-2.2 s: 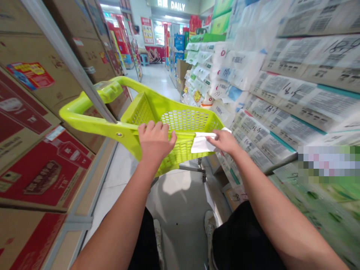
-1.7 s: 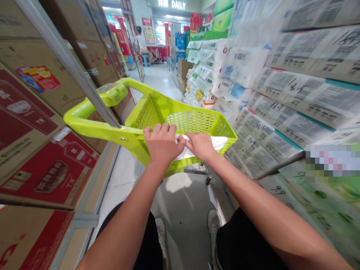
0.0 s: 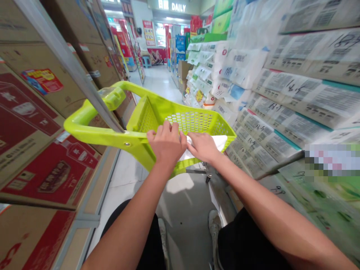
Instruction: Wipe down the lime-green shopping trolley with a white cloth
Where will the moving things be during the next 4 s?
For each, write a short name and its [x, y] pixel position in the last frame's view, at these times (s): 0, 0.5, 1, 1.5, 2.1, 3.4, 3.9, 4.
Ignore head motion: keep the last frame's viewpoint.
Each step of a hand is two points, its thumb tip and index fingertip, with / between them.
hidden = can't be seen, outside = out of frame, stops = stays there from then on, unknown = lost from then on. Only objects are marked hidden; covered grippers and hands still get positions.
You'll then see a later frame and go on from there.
left hand: [180, 133]/[177, 129] [172, 128]/[168, 128] [188, 136]/[183, 129] [171, 127]/[166, 132] [182, 132]/[177, 126] [178, 131]/[171, 121] [177, 131]/[172, 122] [175, 130]/[170, 121]
right hand: [187, 140]/[190, 141] [207, 134]/[209, 142] [185, 135]/[186, 140] [211, 133]/[213, 139] [197, 136]/[202, 141] [202, 134]/[203, 139] [206, 134]/[209, 138] [210, 133]/[212, 137]

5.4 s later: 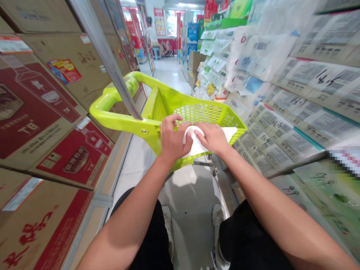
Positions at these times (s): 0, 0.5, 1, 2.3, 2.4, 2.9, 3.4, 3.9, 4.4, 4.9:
white cloth: [204, 140] [202, 138] [183, 135] [191, 138] [182, 138] [194, 138] [190, 138] [187, 139] [201, 134] [182, 132]
left hand: [188, 132]/[187, 125] [101, 119]/[120, 111] [125, 113]/[133, 113] [140, 111]/[130, 119] [140, 111]/[130, 120] [139, 112]/[128, 121] [143, 111]/[131, 120] [144, 110]/[134, 119] [148, 108]/[136, 116] [153, 111]/[142, 115]
right hand: [195, 132]/[193, 126] [184, 132]/[189, 128] [162, 126]/[167, 124] [166, 140]/[170, 120] [155, 145]/[160, 119] [174, 138]/[176, 124] [174, 139]/[171, 122] [163, 144]/[162, 120] [186, 138]/[184, 123] [171, 135]/[167, 118]

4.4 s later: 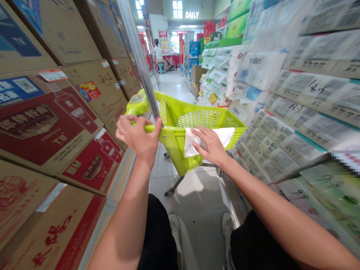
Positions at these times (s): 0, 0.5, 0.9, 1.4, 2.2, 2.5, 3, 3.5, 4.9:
lime-green shopping trolley: [187, 126] [191, 126] [188, 127] [187, 128] [186, 128] [186, 126] [178, 127] [180, 129] [180, 132]
white cloth: [207, 140] [190, 139] [210, 138] [197, 143] [204, 141] [201, 140] [221, 117] [261, 112] [205, 132]
left hand: [162, 120]/[152, 126] [166, 122]/[157, 126] [163, 124]/[154, 129] [160, 125]/[151, 131] [156, 130]/[154, 134] [157, 131]/[159, 132] [170, 139]/[164, 120] [175, 134]/[175, 119] [188, 99]/[196, 96]
right hand: [193, 144]/[192, 131] [181, 142]/[177, 128] [196, 135]/[194, 127] [186, 135]/[181, 128] [194, 136]/[191, 135] [192, 132]/[189, 134] [227, 112]/[218, 116] [270, 99]/[259, 103] [223, 126]/[213, 117]

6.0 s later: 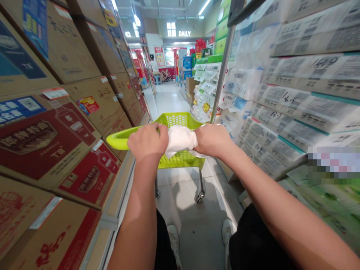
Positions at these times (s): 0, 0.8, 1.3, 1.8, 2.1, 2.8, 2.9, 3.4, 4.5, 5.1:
lime-green shopping trolley: [174, 141] [168, 143] [163, 144] [158, 147] [167, 144] [167, 147] [169, 146] [176, 143] [182, 149] [176, 147]
white cloth: [187, 140] [199, 144] [190, 140] [191, 142] [194, 137] [199, 138] [199, 140] [203, 144] [225, 143] [230, 131]
left hand: [160, 125]/[161, 131] [170, 132]/[167, 129] [125, 137]/[132, 140] [140, 141]/[147, 146] [152, 141]/[155, 145] [151, 145]/[160, 131] [151, 148]/[165, 138] [174, 148]/[163, 126] [188, 156]/[185, 145] [174, 152]/[166, 142]
right hand: [194, 142]/[197, 140] [206, 154]/[207, 151] [192, 148]/[197, 134] [163, 132]/[179, 134] [174, 130]/[183, 132] [183, 131]/[190, 136] [182, 142]/[182, 140] [171, 138]/[188, 149] [199, 157]/[210, 154] [214, 145]/[223, 136]

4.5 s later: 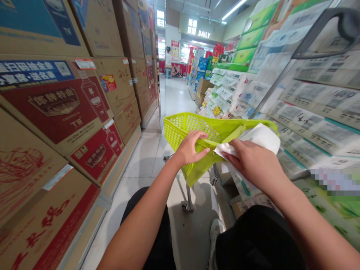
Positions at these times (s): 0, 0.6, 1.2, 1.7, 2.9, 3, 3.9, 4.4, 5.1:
lime-green shopping trolley: [209, 143] [198, 140] [197, 139] hidden [196, 139] stops
white cloth: [252, 144] [250, 136] [247, 133] [216, 142] [208, 144] [207, 142] [213, 146] [208, 151] [201, 151]
left hand: [210, 150]/[209, 140] [192, 145]/[184, 135] [192, 145]/[184, 144] unknown
right hand: [224, 152]/[233, 152] [234, 146]/[241, 140] [220, 119]/[213, 119] [209, 129]/[211, 130] unknown

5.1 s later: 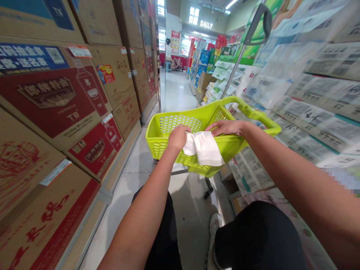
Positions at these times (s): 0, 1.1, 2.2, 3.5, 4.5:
lime-green shopping trolley: [200, 137] [201, 137] [210, 134] stops
white cloth: [204, 147] [223, 144] [237, 144] [213, 144] [214, 142]
left hand: [183, 133]/[191, 133] [191, 133]/[183, 141] [205, 138]/[194, 146] [201, 133]/[191, 138] [176, 140]/[174, 143]
right hand: [211, 138]/[206, 134] [196, 142]/[205, 140] [221, 144]/[227, 142] [221, 140]/[226, 139] [212, 138]/[217, 138]

